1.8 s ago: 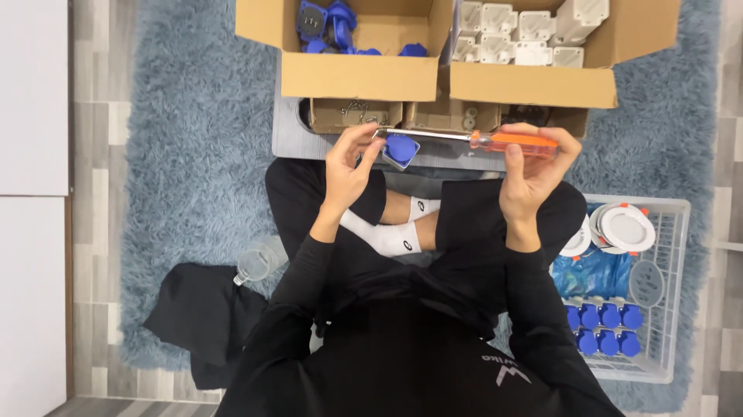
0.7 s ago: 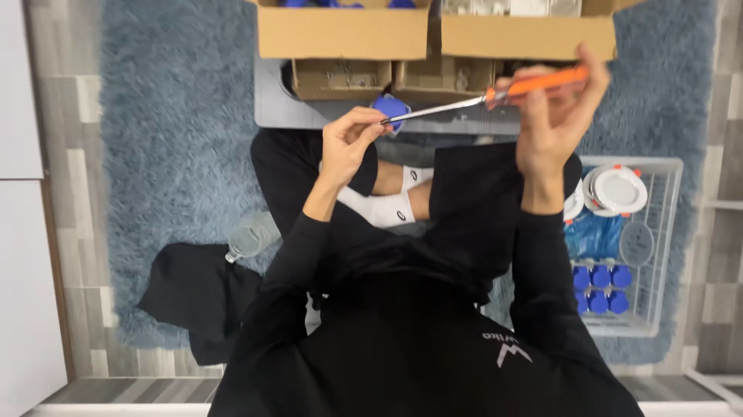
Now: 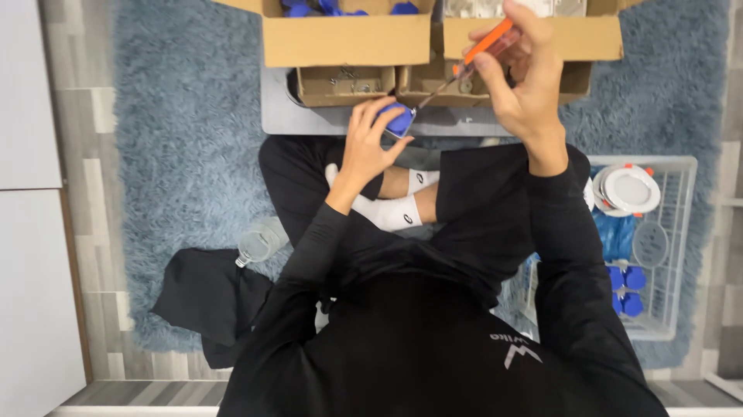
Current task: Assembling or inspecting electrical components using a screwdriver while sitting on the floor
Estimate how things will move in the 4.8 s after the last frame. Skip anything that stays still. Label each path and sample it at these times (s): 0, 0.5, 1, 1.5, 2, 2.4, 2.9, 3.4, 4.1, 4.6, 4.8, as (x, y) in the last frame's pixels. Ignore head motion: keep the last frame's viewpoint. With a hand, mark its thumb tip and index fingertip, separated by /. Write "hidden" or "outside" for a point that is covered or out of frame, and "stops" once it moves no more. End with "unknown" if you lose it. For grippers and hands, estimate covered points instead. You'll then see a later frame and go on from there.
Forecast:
orange-handled screwdriver: (468, 65) (434, 69) (426, 67) (433, 62) (427, 67) (434, 68) (433, 65) (433, 76) (429, 75) (427, 70) (432, 70)
right hand: (476, 58)/(505, 10) (426, 77)/(437, 21) (428, 74)/(419, 20) (407, 61)/(424, 11) (422, 84)/(411, 24) (408, 69)/(413, 19) (421, 79)/(417, 18) (445, 86)/(412, 13) (403, 82)/(405, 26) (415, 83)/(409, 24) (400, 73)/(418, 20)

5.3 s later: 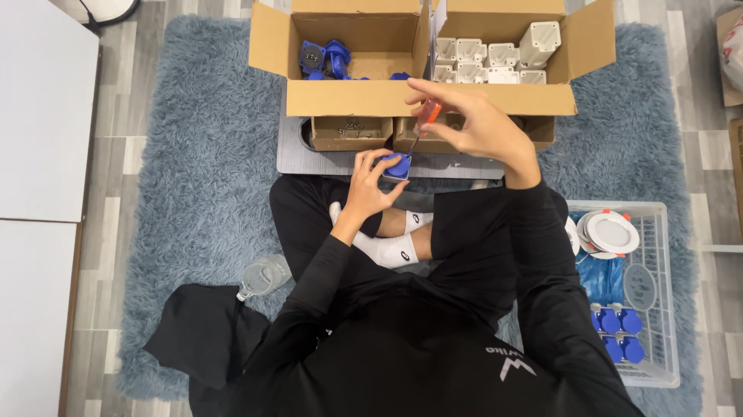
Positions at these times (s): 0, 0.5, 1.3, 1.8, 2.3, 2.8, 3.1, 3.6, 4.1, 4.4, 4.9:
orange-handled screwdriver: (426, 117) (425, 118) (433, 114) (399, 132) (403, 131) (413, 127) (433, 125) (437, 127) (442, 127) (441, 130) (442, 138)
left hand: (405, 180)/(399, 157) (405, 180)/(399, 158) (406, 181)/(400, 160) (408, 185)/(406, 159) (396, 177)/(389, 152) (364, 149)/(353, 132) (367, 144)/(355, 126) (358, 137)/(358, 126) (356, 131)/(357, 123) (357, 137)/(363, 127) (367, 147)/(367, 142)
right hand: (426, 133)/(410, 80) (415, 126)/(407, 81) (430, 109)/(446, 68) (402, 135)/(410, 116) (408, 134)/(417, 115) (423, 127)/(433, 107) (453, 125)/(471, 104) (459, 124)/(480, 106) (463, 123)/(485, 106) (466, 126)/(486, 109) (457, 138)/(478, 119)

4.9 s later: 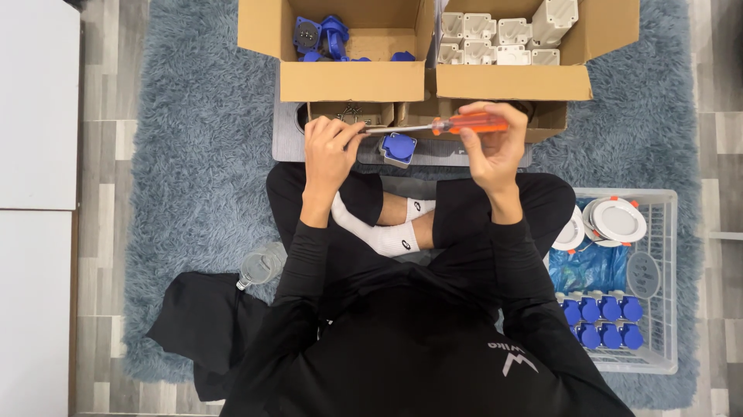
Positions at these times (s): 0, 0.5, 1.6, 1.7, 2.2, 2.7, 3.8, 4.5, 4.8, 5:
orange-handled screwdriver: (446, 125) (454, 139) (354, 132) (356, 129) (371, 127) (375, 128) (378, 136) (387, 134) stops
small metal screw: (362, 132) (383, 165) hidden hidden hidden hidden hidden hidden hidden hidden
left hand: (366, 130)/(365, 126) (393, 166)/(393, 155) (373, 142)/(333, 114) (374, 138)/(335, 111) (388, 138)/(360, 106) (382, 134)/(377, 108) (382, 138)/(384, 108) (400, 138)/(393, 108) (397, 141)/(393, 110) (391, 137)/(392, 109)
right hand: (463, 125)/(486, 105) (469, 134)/(501, 95) (401, 167)/(406, 143) (398, 168)/(406, 145) stops

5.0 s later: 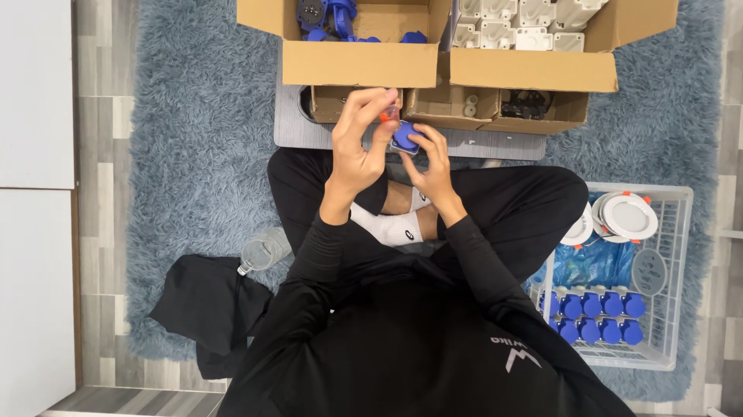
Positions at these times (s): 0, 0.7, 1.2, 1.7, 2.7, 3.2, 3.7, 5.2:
left hand: (396, 121)/(398, 91) (405, 129)/(401, 92) (409, 132)/(405, 99) (407, 134)/(406, 104) (399, 130)/(405, 102) (396, 130)/(407, 103) (397, 132)/(406, 103) (401, 131)/(398, 101)

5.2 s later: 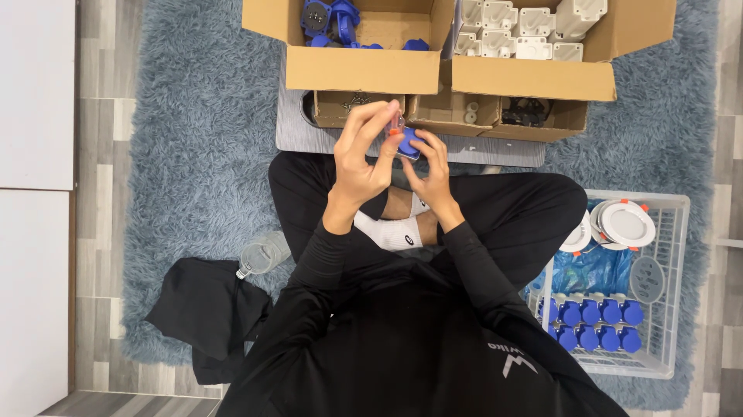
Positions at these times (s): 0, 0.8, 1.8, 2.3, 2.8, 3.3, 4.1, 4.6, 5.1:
orange-handled screwdriver: (395, 126) (401, 132) (400, 130) (401, 129) (360, 114) (336, 96) (338, 102) (333, 105) (311, 115)
left hand: (403, 134)/(399, 103) (413, 138)/(410, 107) (417, 140)/(410, 105) (417, 139)/(413, 104) (395, 119)/(384, 93) (363, 106)/(340, 90) (351, 101)/(322, 90) (340, 101)/(305, 90) (305, 114)/(250, 106)

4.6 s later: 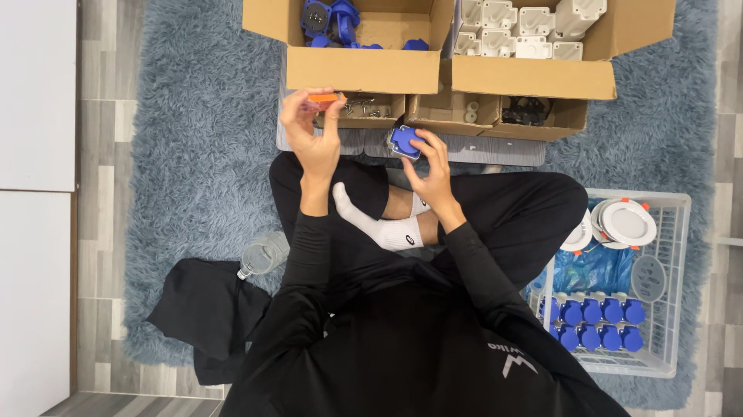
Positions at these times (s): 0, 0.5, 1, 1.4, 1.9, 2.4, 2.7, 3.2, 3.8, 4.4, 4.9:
orange-handled screwdriver: (333, 102) (311, 112) (320, 135) (331, 138) (334, 139) (335, 139) (336, 141) (336, 140) (348, 137) (363, 131) (389, 132)
small metal screw: hidden hidden (409, 136) (414, 143) (417, 143) (421, 144) (418, 146) (416, 150) (404, 153) (400, 147) hidden
left hand: (340, 98)/(305, 87) (305, 111)/(250, 104) (305, 135)/(239, 122) (322, 139)/(262, 122) (322, 140)/(263, 123) (325, 141)/(265, 123) (325, 141)/(267, 123) (328, 140)/(266, 120) (349, 139)/(297, 112) (376, 137)/(331, 107) (407, 147)/(382, 109)
right hand: (402, 156)/(411, 139) (409, 155)/(417, 138) (412, 152)/(418, 126) (413, 148)/(411, 135) (417, 146)/(418, 138) (424, 144)/(426, 132) (422, 147)/(424, 139) (420, 151)/(425, 145) (415, 163)/(408, 139) (400, 156)/(411, 128) (399, 157)/(411, 128)

